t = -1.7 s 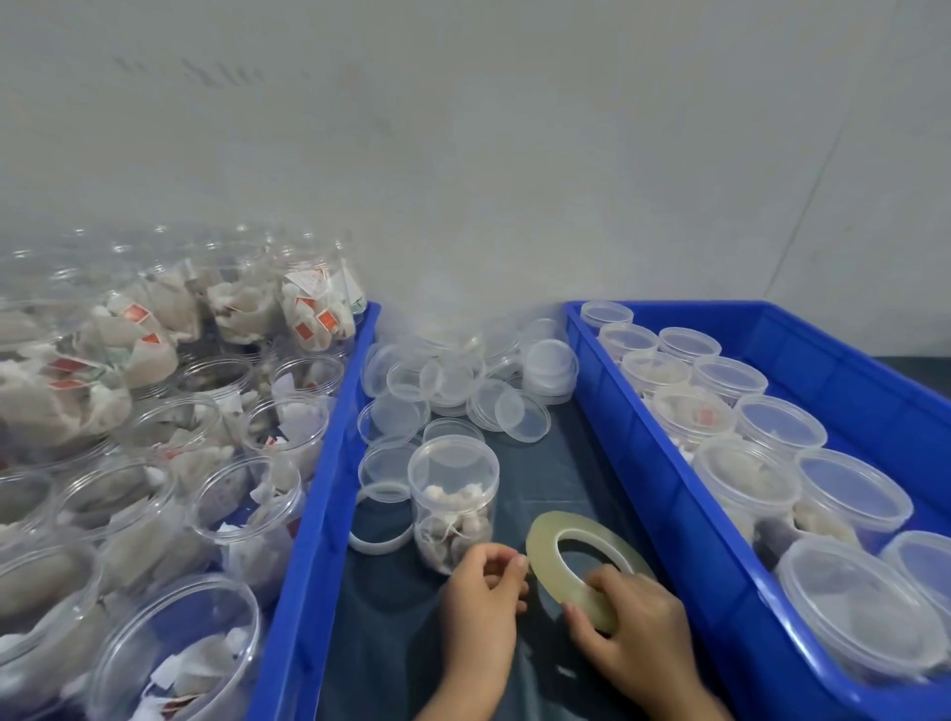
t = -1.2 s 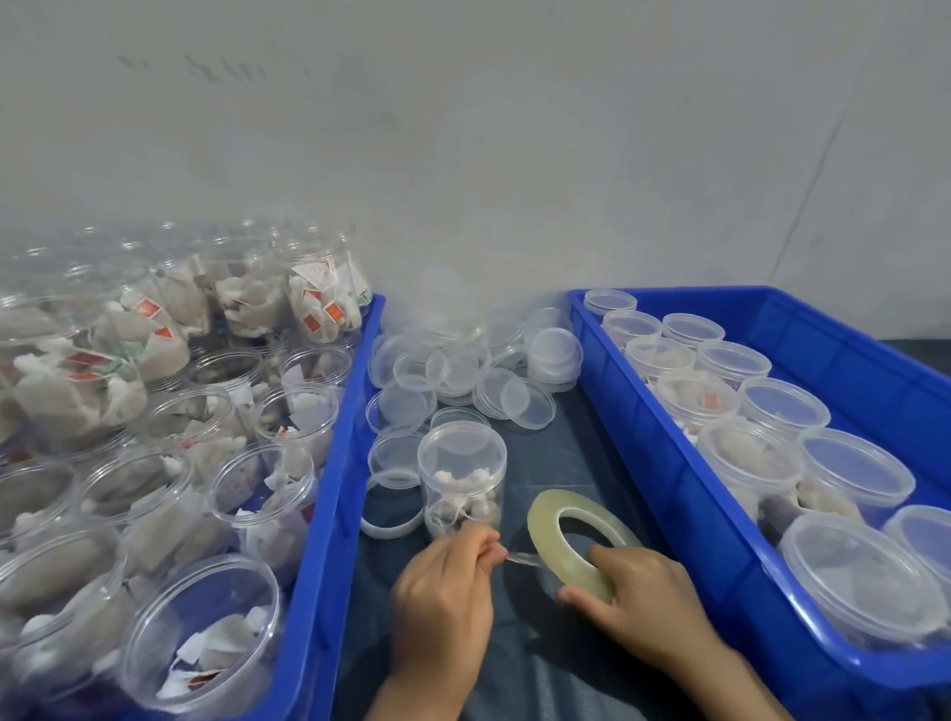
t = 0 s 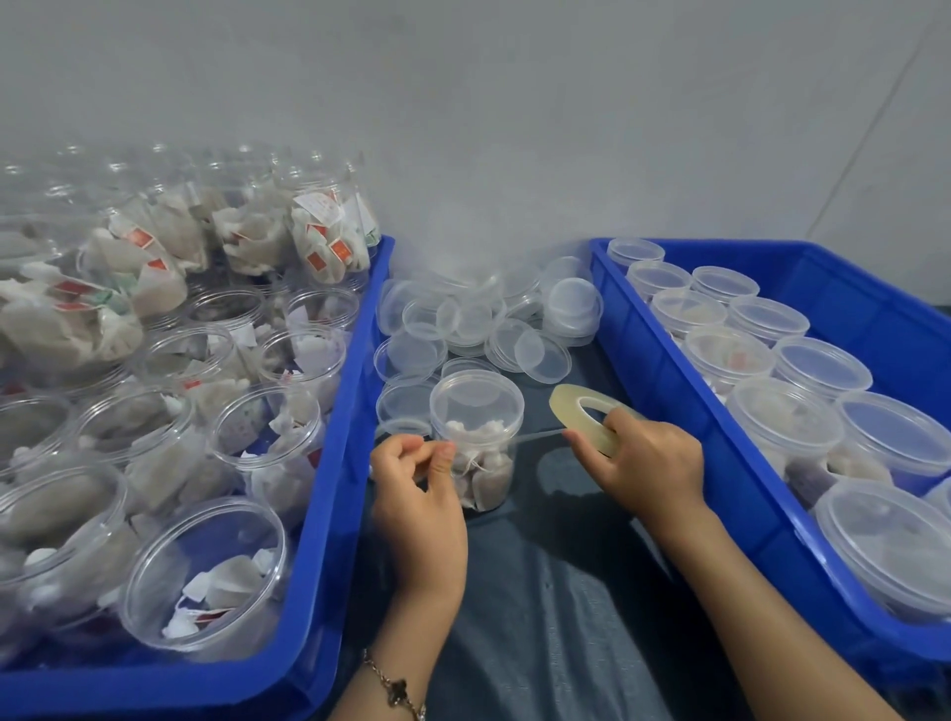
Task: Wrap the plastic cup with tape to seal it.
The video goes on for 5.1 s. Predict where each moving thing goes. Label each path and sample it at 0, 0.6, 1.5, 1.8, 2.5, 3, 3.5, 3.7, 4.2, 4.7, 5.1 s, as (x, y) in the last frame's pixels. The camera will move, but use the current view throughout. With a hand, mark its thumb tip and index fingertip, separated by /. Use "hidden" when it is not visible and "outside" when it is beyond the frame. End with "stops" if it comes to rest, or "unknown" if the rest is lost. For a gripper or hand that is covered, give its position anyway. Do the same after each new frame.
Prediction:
clear lidded plastic cup of tea bags: (477, 439) (477, 439) (486, 430) (485, 424) (510, 452) (510, 453) (528, 430) (528, 433) (495, 465) (483, 454) (488, 446)
roll of clear yellowish tape: (597, 421) (583, 420) (583, 416) (595, 413) (587, 403) (526, 379) (593, 365) (581, 377) (548, 377) (537, 380) (549, 388)
left hand: (443, 443)/(423, 444) (451, 435)/(444, 438) (473, 426)/(460, 391) (510, 426)/(441, 381) (498, 467)/(532, 430) (496, 460)/(527, 433) (570, 421)/(513, 350) (559, 436)/(524, 368) (499, 453)/(533, 387) (485, 467)/(521, 400) (551, 430)/(472, 367)
right hand: (575, 423)/(617, 446) (567, 424)/(603, 443) (576, 418)/(607, 440) (580, 426)/(616, 444) (588, 443)/(597, 440) (525, 387)/(534, 382) (577, 419)/(573, 392) (597, 416)/(582, 397) (573, 404)/(557, 383) (519, 426)/(521, 358) (518, 402)/(525, 331)

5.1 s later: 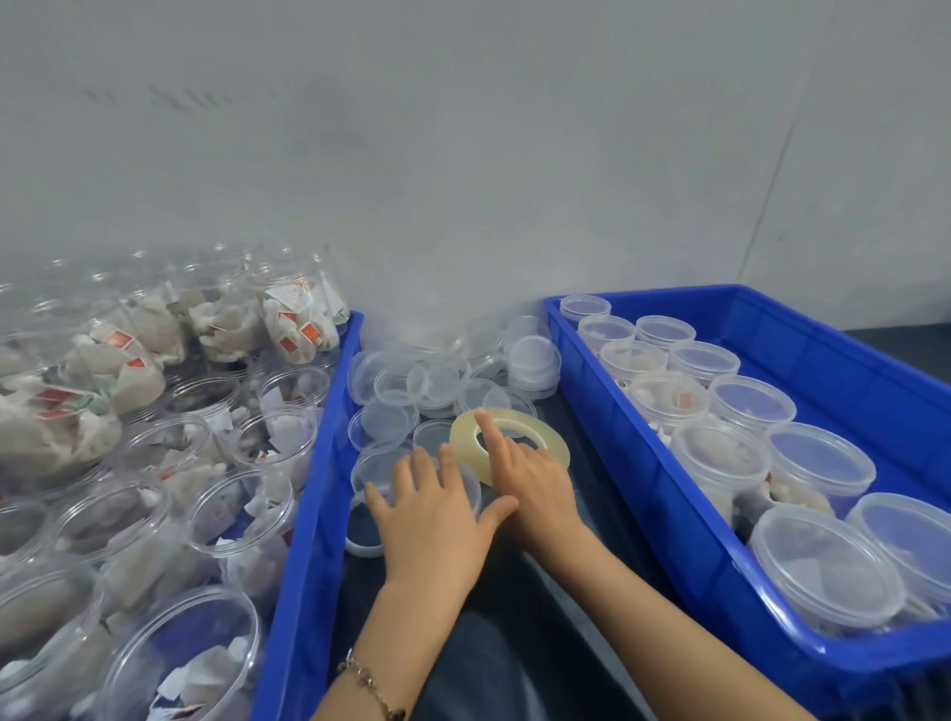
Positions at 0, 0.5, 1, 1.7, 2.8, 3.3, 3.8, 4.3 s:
clear lidded plastic cup of tea bags: (453, 508) (455, 526) (457, 534) (466, 553) (473, 578) (476, 557) (476, 565) hidden
roll of clear yellowish tape: (508, 446) (520, 500) (524, 431) (479, 448) (588, 487) (542, 488) (550, 468) (546, 430)
left hand: (510, 487)/(435, 433) (501, 499)/(454, 434) (501, 501)/(466, 436) (511, 535)/(511, 485) (503, 465)/(533, 476) (544, 522)/(482, 454) (508, 494)/(483, 478) (536, 540)/(515, 521)
right hand: (482, 462)/(481, 396) (557, 541)/(537, 505) (548, 477)/(523, 428) (482, 470)/(475, 415) (523, 541)/(537, 447) (506, 507)/(523, 451) (506, 496)/(508, 438) (533, 441)/(527, 401)

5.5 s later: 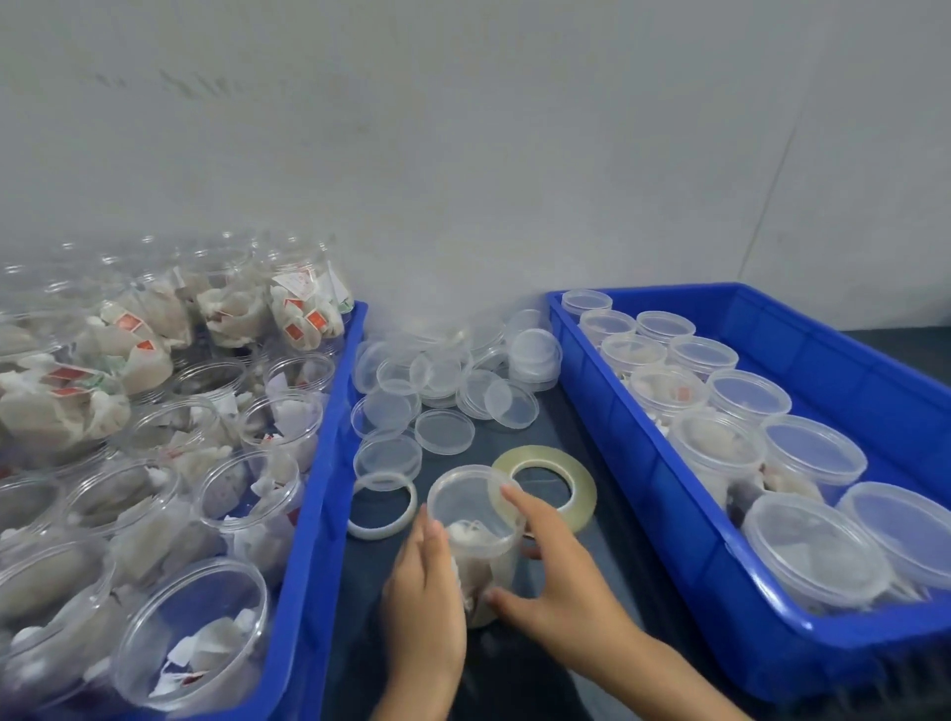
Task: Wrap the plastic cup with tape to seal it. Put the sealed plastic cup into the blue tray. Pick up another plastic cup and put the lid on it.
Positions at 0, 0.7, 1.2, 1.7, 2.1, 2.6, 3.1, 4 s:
clear lidded plastic cup of tea bags: (477, 538) outside outside outside outside hidden hidden hidden
clear plastic cup of tea bags with label: (62, 392) (62, 392) (62, 392) (62, 392) (62, 392) (62, 392) (19, 372) (408, 407)
left hand: (428, 521)/(436, 503) (884, 356)/(829, 285) outside outside/(948, 519) (789, 518)/(768, 463) (354, 451)/(372, 416) (132, 420)/outside (398, 412)/(376, 382)
right hand: (484, 596)/(496, 488) (889, 384)/outside outside outside outside (368, 431)/(350, 425) (116, 410)/(135, 372) (419, 461)/(452, 398)

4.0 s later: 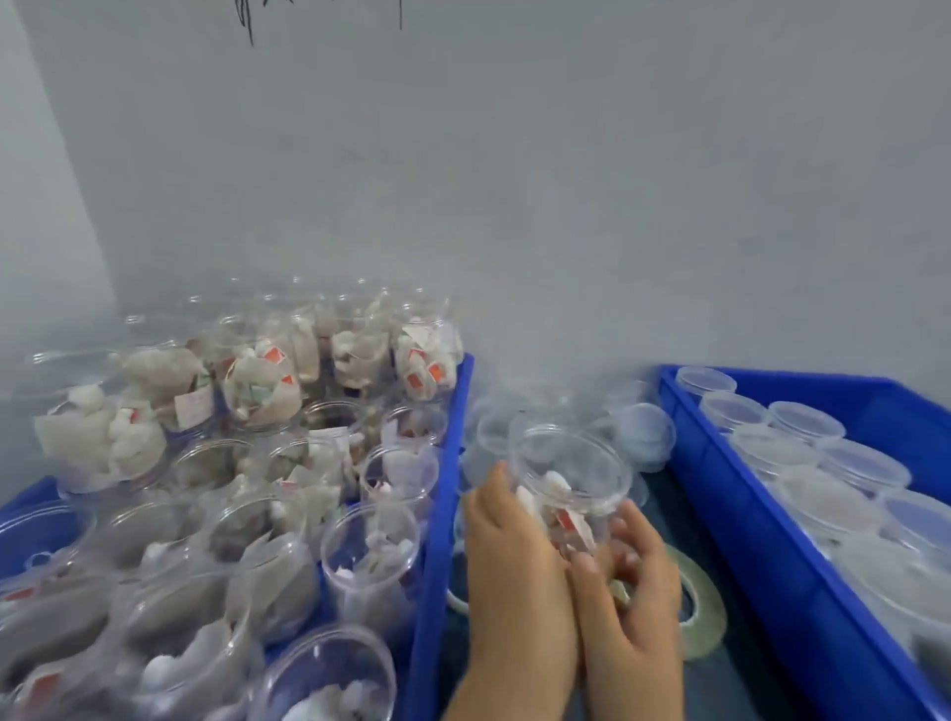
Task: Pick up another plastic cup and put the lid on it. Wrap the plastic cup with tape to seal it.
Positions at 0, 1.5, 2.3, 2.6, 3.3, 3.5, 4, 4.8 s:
clear plastic cup of tea bags with label: (569, 498) (584, 598) (588, 640) (587, 639) (587, 649) (588, 649) (594, 657) (589, 642)
translucent round plastic lid: (633, 489) (585, 543) (583, 575) (581, 586) (581, 594) (584, 598) (584, 603) (575, 576)
left hand: (537, 492)/(515, 455) (635, 636)/(534, 569) (642, 691)/(548, 604) (643, 693)/(539, 597) (645, 692)/(552, 611) (648, 704)/(551, 603) (642, 698)/(570, 619) (641, 687)/(542, 595)
right hand: (566, 556)/(613, 493) (618, 533)/(586, 522) (555, 607)/(541, 534) (559, 615)/(538, 544) (561, 635)/(535, 562) (556, 634)/(539, 557) (528, 636)/(519, 542) (520, 621)/(508, 539)

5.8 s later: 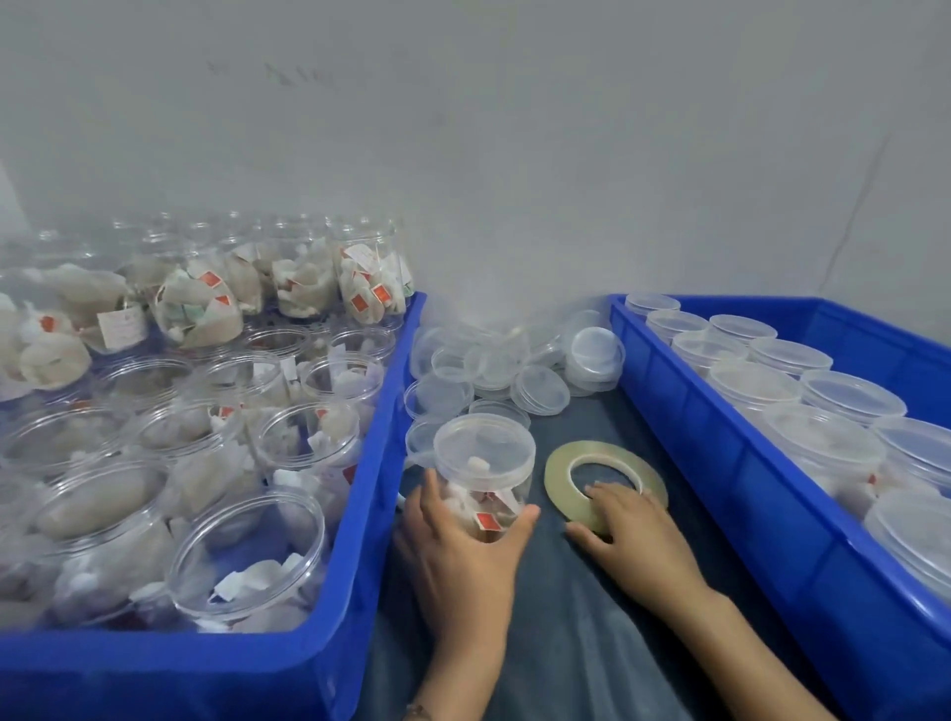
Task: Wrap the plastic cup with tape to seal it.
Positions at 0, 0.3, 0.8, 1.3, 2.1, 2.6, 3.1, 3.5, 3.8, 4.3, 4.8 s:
roll of clear yellowish tape: (605, 485) (610, 498) (617, 537) (614, 535) (607, 533) (606, 527) (631, 531) (633, 526) (623, 517) (645, 430) (652, 432)
clear plastic cup of tea bags with label: (484, 479) (495, 475) (512, 468) stops
translucent round plastic lid: (484, 446) (496, 437) (510, 429) stops
left hand: (535, 518)/(431, 475) (532, 514)/(439, 461) (586, 576)/(575, 546) (587, 580)/(565, 544) (577, 564)/(594, 546) (575, 537)/(591, 543) (557, 552)/(574, 567) (564, 542)/(571, 549) (559, 500)/(558, 521) (471, 458)/(475, 471) (469, 464)/(467, 482)
right hand: (564, 521)/(582, 481) (578, 517)/(595, 516) (626, 527)/(607, 507) (614, 527)/(607, 507) (617, 529)/(601, 532) (624, 529)/(608, 534) (635, 516)/(627, 528) (617, 509)/(616, 491) (621, 542)/(616, 506) (619, 454)/(645, 407) (627, 445)/(669, 398)

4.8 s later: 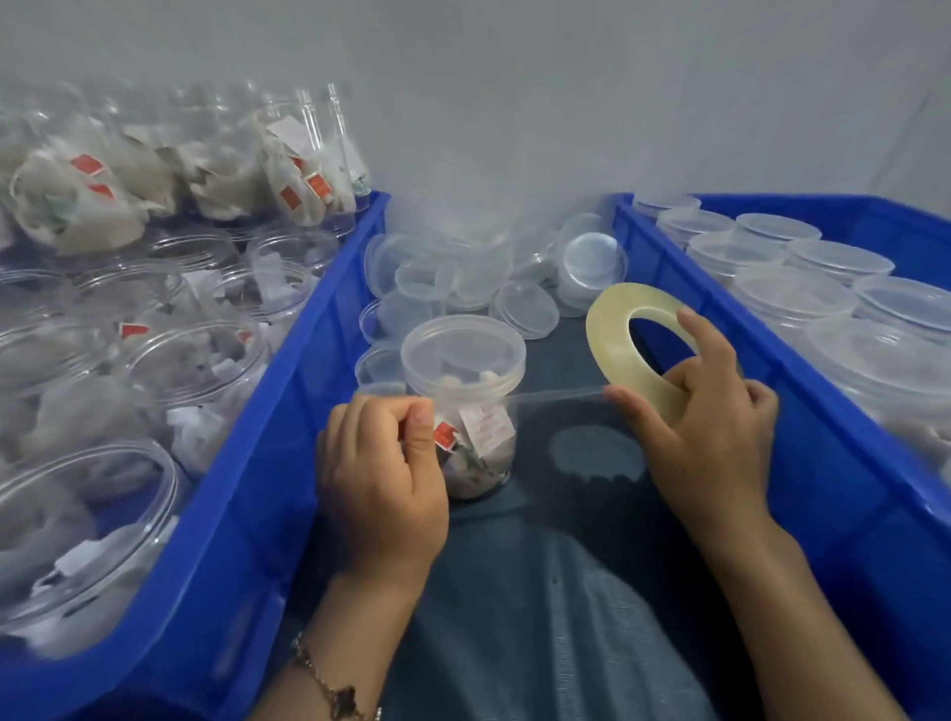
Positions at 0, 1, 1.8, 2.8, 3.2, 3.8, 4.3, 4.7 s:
roll of clear yellowish tape: (654, 354) (647, 366) (644, 374) (602, 379) (610, 374) (584, 381) (602, 374) (587, 374)
clear plastic cup of tea bags with label: (465, 404) (459, 400) (464, 403) (561, 494) (602, 507) (504, 443) (514, 473) (558, 492)
translucent round plastic lid: (464, 352) (460, 352) (464, 355) (579, 396) (610, 415) (508, 362) (525, 377) (576, 400)
left hand: (408, 398)/(410, 420) (424, 392)/(390, 386) (421, 385)/(397, 335) (569, 514)/(584, 415) (597, 441)/(640, 412) (581, 463)/(480, 346) (555, 472)/(516, 375) (579, 496)/(578, 395)
right hand: (618, 372)/(680, 311) (588, 387)/(631, 350) (599, 384)/(636, 362) (608, 416)/(610, 399) (598, 407)/(610, 400) (589, 443)/(575, 373) (627, 410)/(639, 426) (606, 407)/(613, 423)

